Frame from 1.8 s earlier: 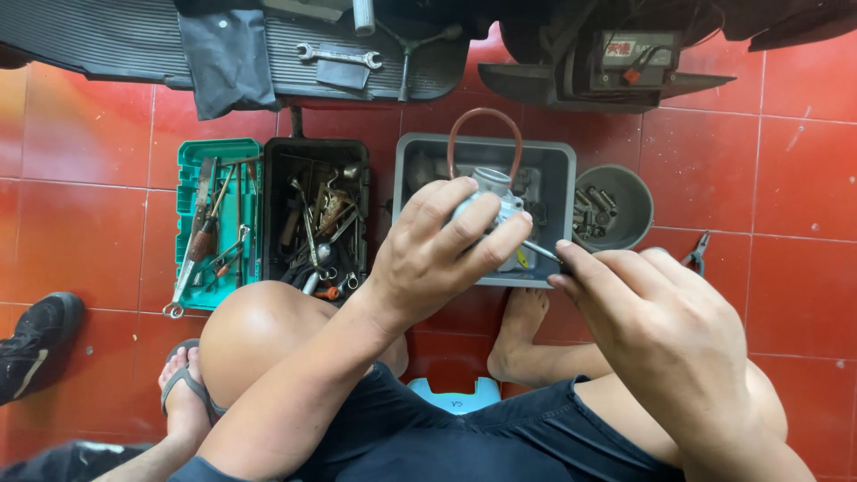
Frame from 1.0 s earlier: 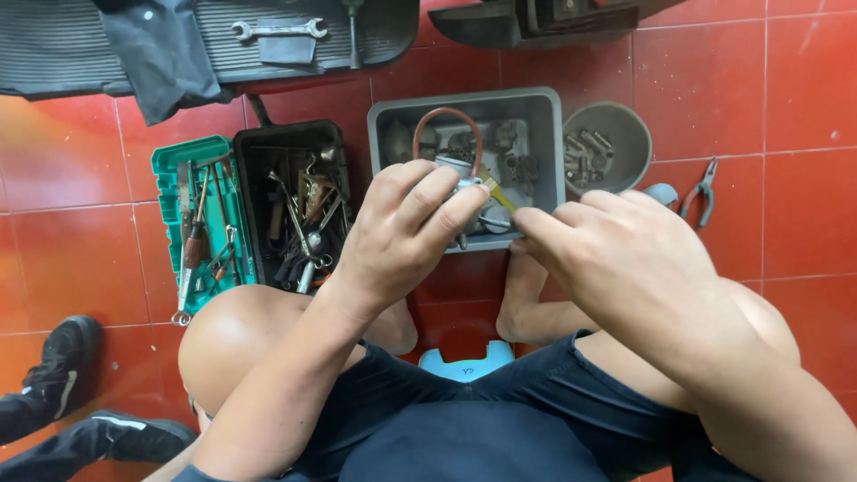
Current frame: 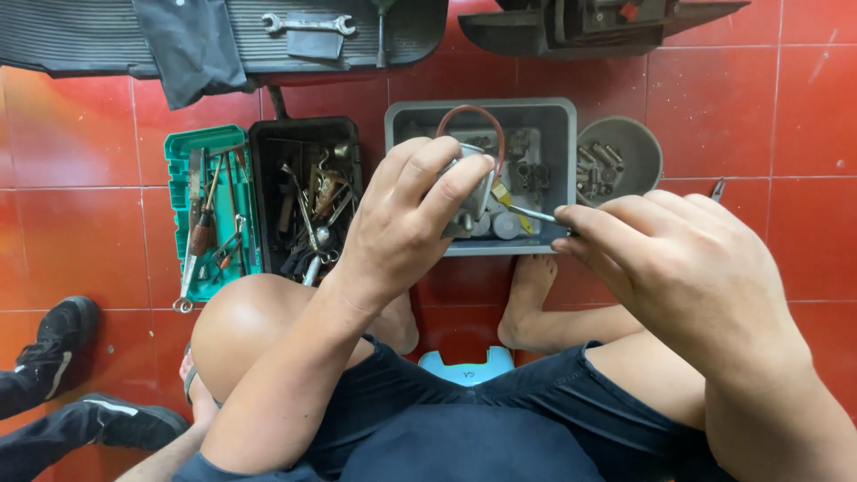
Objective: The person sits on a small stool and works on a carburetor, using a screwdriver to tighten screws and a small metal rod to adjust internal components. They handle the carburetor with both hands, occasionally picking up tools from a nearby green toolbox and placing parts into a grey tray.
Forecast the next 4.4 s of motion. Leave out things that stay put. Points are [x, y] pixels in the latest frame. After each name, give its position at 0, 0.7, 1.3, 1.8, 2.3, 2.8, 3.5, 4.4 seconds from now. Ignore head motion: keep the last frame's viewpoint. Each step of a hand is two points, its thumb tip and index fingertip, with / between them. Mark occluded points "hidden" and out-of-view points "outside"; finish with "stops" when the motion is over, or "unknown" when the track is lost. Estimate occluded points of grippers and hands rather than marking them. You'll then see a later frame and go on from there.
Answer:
silver carburetor with red hose: [463, 190] [472, 197] [473, 197] [474, 198] [475, 201] [456, 219] [389, 155] [454, 185]
black-handled screwdriver: [566, 224] [544, 230] [541, 231] [541, 233] [540, 234] [517, 227] [744, 189] [584, 199]
left hand: [437, 171]/[482, 162] [467, 179]/[499, 169] [470, 179]/[501, 172] [468, 178]/[503, 173] [467, 178]/[503, 176] [424, 219]/[487, 175] [402, 184]/[371, 106] [463, 206]/[462, 120]
right hand: [564, 238]/[580, 221] [557, 237]/[553, 224] [557, 239]/[557, 233] [556, 242]/[553, 231] [583, 232]/[550, 226] [570, 200]/[551, 235] [703, 219]/[750, 160] [599, 212]/[594, 185]

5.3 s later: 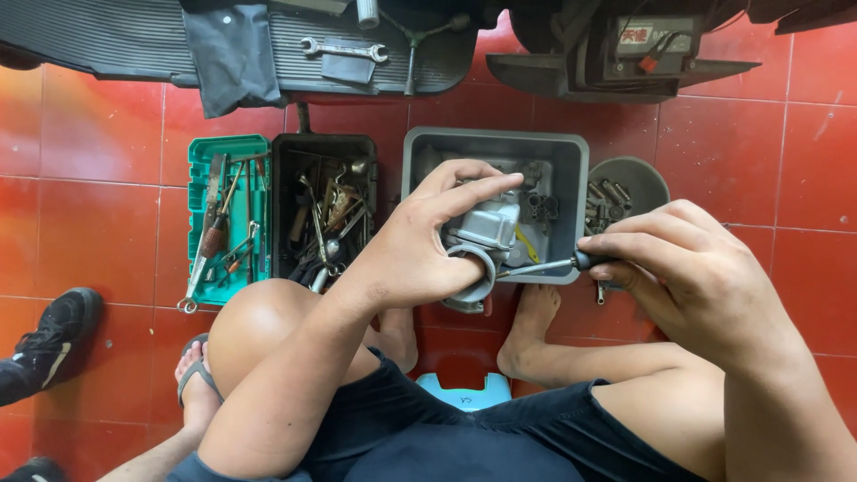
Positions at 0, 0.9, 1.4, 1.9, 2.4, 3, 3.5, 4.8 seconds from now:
silver carburetor with red hose: [479, 240] [475, 253] [466, 244] [472, 246] [472, 253] stops
black-handled screwdriver: [580, 261] [564, 275] [553, 274] [559, 276] [565, 286] [574, 283] [567, 284] [554, 285]
left hand: [468, 257]/[521, 181] [459, 267]/[514, 220] [453, 262]/[501, 237] [456, 265]/[510, 240] [470, 270]/[515, 249] [464, 271]/[516, 250] [461, 268]/[514, 245] [458, 273]/[510, 252]
right hand: [599, 268]/[587, 242] [560, 287]/[566, 258] [552, 282]/[561, 261] [549, 297]/[567, 262] [557, 291]/[568, 267] [564, 291]/[581, 266] [556, 292]/[572, 266] [544, 298]/[561, 276]

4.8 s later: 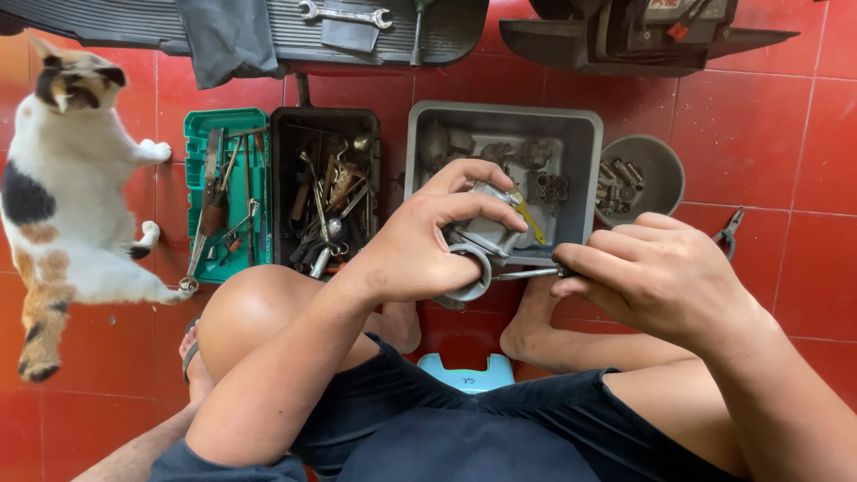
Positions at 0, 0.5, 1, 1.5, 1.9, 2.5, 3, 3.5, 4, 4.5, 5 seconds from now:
black-handled screwdriver: [565, 270] [569, 277] [566, 276] [564, 270] [563, 268] [564, 265] [564, 252] [580, 251] [576, 250] [569, 245] [570, 257]
left hand: [465, 257]/[521, 236] [468, 262]/[525, 246] [464, 255]/[523, 240] [462, 252]/[521, 237] [459, 248]/[520, 231] [462, 249]/[521, 228] [477, 251]/[533, 234] [471, 242]/[528, 218] [472, 243]/[527, 219] [467, 240]/[521, 211] [476, 250]/[520, 217]
right hand: [554, 283]/[573, 260] [554, 287]/[580, 269] [547, 287]/[576, 262] [544, 280]/[573, 258] [541, 276]/[567, 250] [545, 274]/[566, 248] [543, 253]/[564, 233] [564, 255]/[578, 226] [557, 254]/[570, 227] [548, 255]/[575, 230] [551, 265]/[579, 251]

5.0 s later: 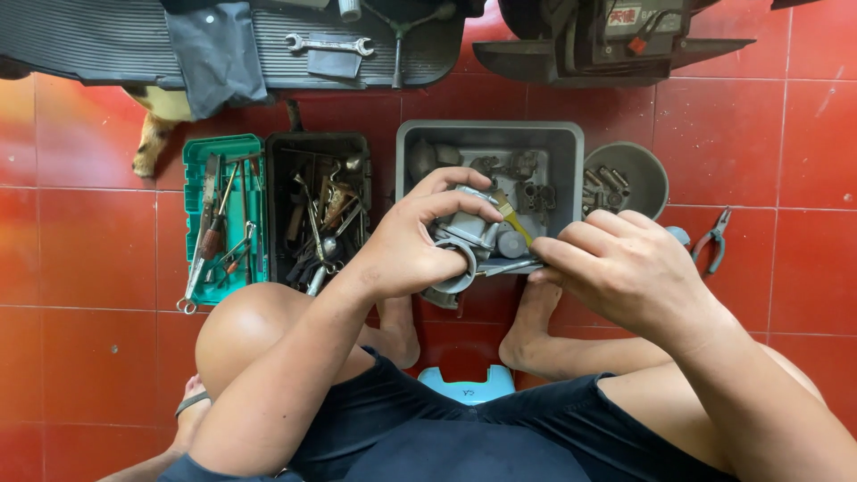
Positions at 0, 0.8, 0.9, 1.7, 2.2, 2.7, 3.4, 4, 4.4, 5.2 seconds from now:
black-handled screwdriver: [548, 262] [538, 260] [538, 260] [577, 254] [557, 258] [552, 257] [550, 258] [550, 258] [546, 268] [602, 263]
left hand: [457, 259]/[497, 226] [451, 257]/[496, 227] [452, 258]/[496, 229] [456, 252]/[501, 221] [460, 254]/[510, 227] [462, 256]/[510, 228] [462, 257]/[510, 229] [462, 257]/[509, 229] [462, 261]/[505, 238] [461, 261]/[513, 237]
right hand: [530, 271]/[557, 256] [525, 251]/[551, 259] [528, 251]/[552, 261] [566, 249]/[575, 245] [547, 255]/[557, 251] [542, 249]/[549, 251] [541, 254]/[549, 250] [537, 259]/[547, 249] [540, 252]/[549, 259] [582, 261]/[593, 255]

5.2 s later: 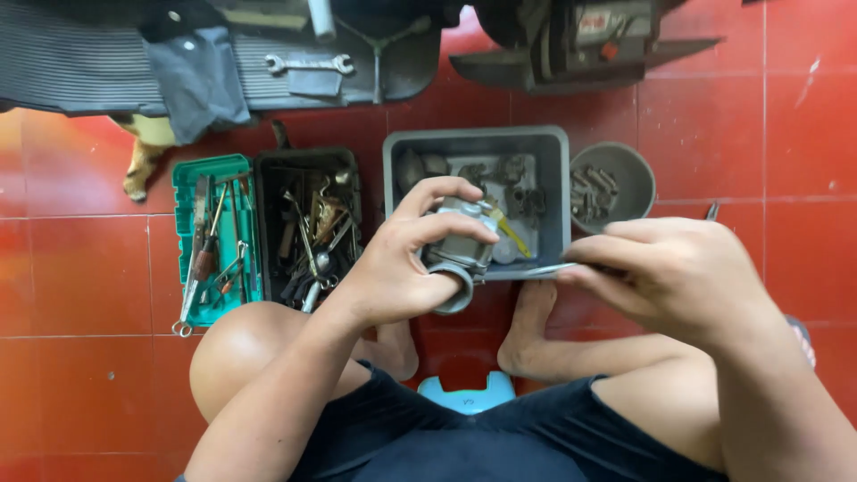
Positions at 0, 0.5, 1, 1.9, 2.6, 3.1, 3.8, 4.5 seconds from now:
silver carburetor with red hose: [458, 249] [434, 203] [446, 237] [464, 244] [455, 240] stops
black-handled screwdriver: [583, 266] [577, 221] [565, 261] [560, 276] [554, 273] [555, 271] [550, 267] [548, 268]
left hand: [444, 271]/[492, 246] [442, 223]/[426, 141] [464, 246]/[451, 262] [472, 269]/[478, 287] [463, 254]/[468, 276] [458, 252]/[463, 270] [468, 248]/[471, 273] [467, 248]/[472, 270]
right hand: [563, 266]/[574, 259] [583, 241]/[572, 210] [571, 276]/[571, 242] [573, 288]/[564, 258] [559, 286]/[558, 254] [562, 278]/[563, 251] [557, 278]/[555, 249] [574, 271]/[549, 255]

